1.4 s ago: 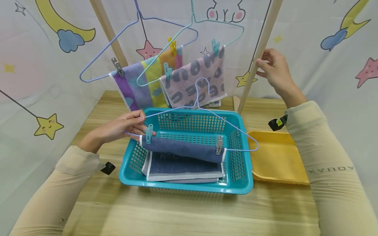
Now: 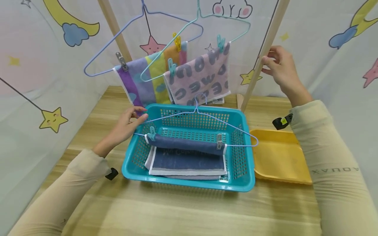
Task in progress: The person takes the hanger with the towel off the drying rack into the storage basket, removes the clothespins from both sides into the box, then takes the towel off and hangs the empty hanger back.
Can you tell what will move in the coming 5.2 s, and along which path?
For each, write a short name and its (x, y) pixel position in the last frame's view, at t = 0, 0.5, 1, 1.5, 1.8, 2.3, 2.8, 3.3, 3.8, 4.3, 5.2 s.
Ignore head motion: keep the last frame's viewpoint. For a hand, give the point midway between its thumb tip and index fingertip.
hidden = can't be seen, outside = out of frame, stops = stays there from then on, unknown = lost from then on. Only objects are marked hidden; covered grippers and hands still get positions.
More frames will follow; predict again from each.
gray clothespin: (220, 142) (221, 140) (221, 140) (221, 140) (221, 140) (224, 140) (232, 127) (266, 121) (279, 133) (259, 151) (259, 151)
right hand: (256, 55) (264, 55) (251, 84) (215, 138) (215, 141) (220, 137) (229, 127) (259, 121) (272, 131) (270, 135) (227, 126)

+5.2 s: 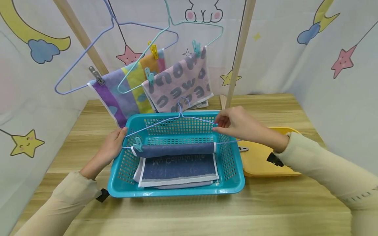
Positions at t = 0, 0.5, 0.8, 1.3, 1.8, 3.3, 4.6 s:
teal clothespin: (138, 144) (138, 144) (138, 144) (138, 144) (138, 144) (141, 145) (187, 123)
right hand: (211, 128) (190, 133) (178, 134) (153, 131) (139, 137) (138, 142) (187, 123)

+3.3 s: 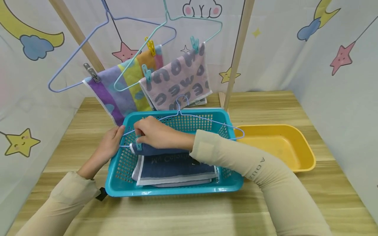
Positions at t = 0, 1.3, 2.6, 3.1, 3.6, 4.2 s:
teal clothespin: (139, 144) (186, 121) (259, 129) (254, 141) (251, 152) (251, 152)
right hand: (136, 141) (185, 121) (254, 129) (254, 137) (249, 127) (220, 117)

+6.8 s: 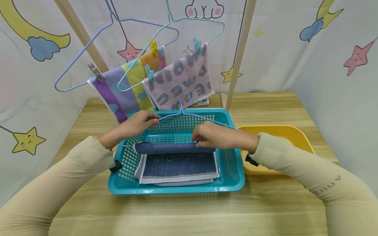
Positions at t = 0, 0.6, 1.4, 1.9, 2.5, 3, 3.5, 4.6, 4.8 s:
lavender wire hanger: (181, 113) (181, 108) (180, 103) (181, 102) (178, 98) (177, 92) (178, 87) (177, 74) (177, 72)
dark blue towel: (178, 162) (178, 162) (182, 155) (184, 139) (197, 119) (192, 128) (188, 137) (189, 155) (189, 155)
left hand: (157, 119) (157, 118) (154, 113) (154, 111) (152, 109) (153, 105) (152, 100) (148, 89) (147, 86)
right hand: (191, 144) (194, 145) (192, 129) (195, 112) (203, 78) unknown

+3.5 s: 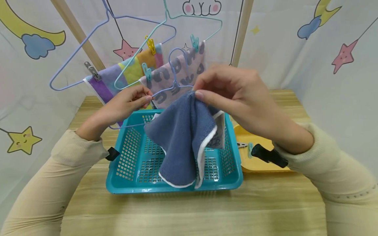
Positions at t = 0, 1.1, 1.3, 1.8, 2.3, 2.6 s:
lavender wire hanger: (175, 86) (174, 73) (174, 71) (171, 55) (170, 42) hidden
dark blue towel: (185, 136) (187, 154) stops
left hand: (149, 99) (145, 88) (144, 84) (141, 70) (139, 59) unknown
right hand: (193, 97) (204, 131) (211, 121) (234, 75) (236, 49) unknown

